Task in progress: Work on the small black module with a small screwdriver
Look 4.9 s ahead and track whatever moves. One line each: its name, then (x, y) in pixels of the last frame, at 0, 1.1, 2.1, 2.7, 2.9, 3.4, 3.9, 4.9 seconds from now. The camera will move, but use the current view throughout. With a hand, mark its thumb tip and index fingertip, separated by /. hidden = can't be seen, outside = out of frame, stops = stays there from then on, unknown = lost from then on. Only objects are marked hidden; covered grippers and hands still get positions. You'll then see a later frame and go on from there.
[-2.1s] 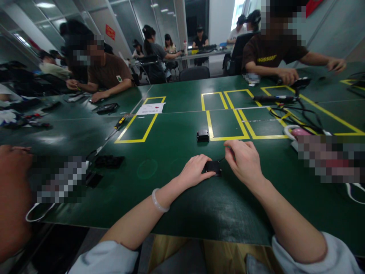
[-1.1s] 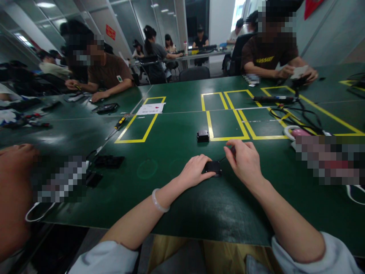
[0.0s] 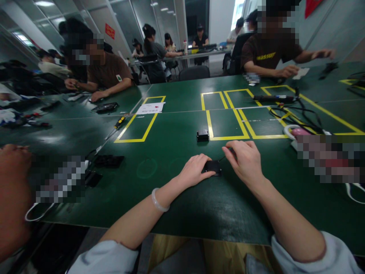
right hand: (225, 149)/(225, 150) (226, 149)/(224, 148) (227, 148)/(224, 141) (226, 148)/(225, 143) (225, 148)/(225, 142) (225, 148)/(226, 143) (224, 147)/(226, 148) (228, 148)/(225, 147)

